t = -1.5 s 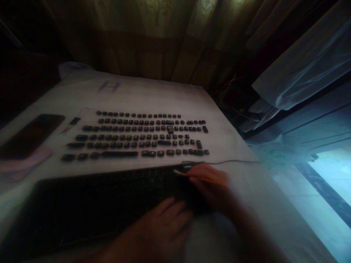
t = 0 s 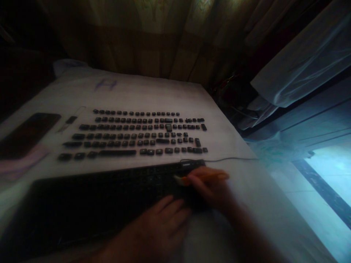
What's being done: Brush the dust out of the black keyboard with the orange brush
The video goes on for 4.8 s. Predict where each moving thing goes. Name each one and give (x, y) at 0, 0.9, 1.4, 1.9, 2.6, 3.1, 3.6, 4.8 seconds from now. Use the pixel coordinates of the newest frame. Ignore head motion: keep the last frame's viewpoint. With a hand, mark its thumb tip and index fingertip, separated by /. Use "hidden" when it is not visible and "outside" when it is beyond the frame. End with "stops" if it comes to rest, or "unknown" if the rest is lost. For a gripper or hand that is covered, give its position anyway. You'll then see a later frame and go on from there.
orange brush: (201, 178) (198, 179) (192, 177) (190, 176) (190, 156) (194, 164) (202, 176) (220, 166)
black keyboard: (111, 207) (111, 207) (111, 207) (111, 207) (111, 207) (111, 207) (120, 209) (130, 203)
left hand: (183, 239)/(187, 226) (183, 236)/(188, 225) (184, 238)/(188, 225) (184, 237)/(189, 227) (178, 236)/(184, 229) (142, 231)/(149, 222) (72, 203)/(82, 187) (41, 193)/(44, 180)
right hand: (189, 174)/(187, 182) (185, 176)/(183, 184) (181, 176)/(178, 176) (184, 174)/(180, 184) (181, 157)/(186, 169) (186, 165)/(190, 178) (196, 174)/(197, 183) (215, 163)/(208, 171)

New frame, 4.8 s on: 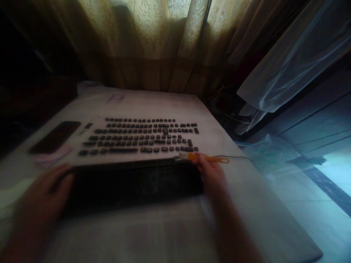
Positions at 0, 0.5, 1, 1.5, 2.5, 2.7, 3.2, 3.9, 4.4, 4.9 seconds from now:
orange brush: (203, 158) (198, 164) (194, 152) (183, 156) (183, 158) (183, 158) (182, 161) stops
black keyboard: (131, 186) (128, 187) (112, 192) stops
left hand: (68, 175)/(69, 168) (65, 173)/(68, 169) (116, 165)/(121, 157) (134, 207)/(141, 166) (127, 220)/(141, 170) stops
right hand: (199, 155)/(194, 163) (193, 161)/(188, 170) (182, 152)/(181, 151) (177, 157)/(176, 157) (177, 158)/(175, 158) (177, 159)/(175, 159) (175, 161)/(174, 162) (175, 160)/(174, 164) (177, 157)/(177, 161) (175, 161)/(173, 164)

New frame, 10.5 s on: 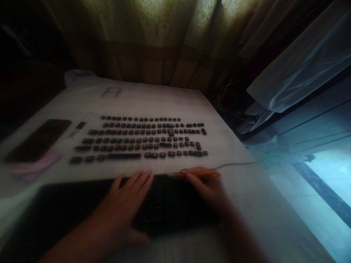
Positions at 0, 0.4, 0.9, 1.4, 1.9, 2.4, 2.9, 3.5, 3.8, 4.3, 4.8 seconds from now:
right hand: (187, 174)/(184, 176) (189, 172)/(184, 172) (188, 174)/(184, 176) (189, 174)/(183, 174) (184, 177)/(179, 178) (183, 176)/(177, 176) (184, 177)/(179, 178) (183, 177)/(176, 176) (186, 176)/(180, 177) (183, 178)/(177, 177) (186, 175)/(181, 177)

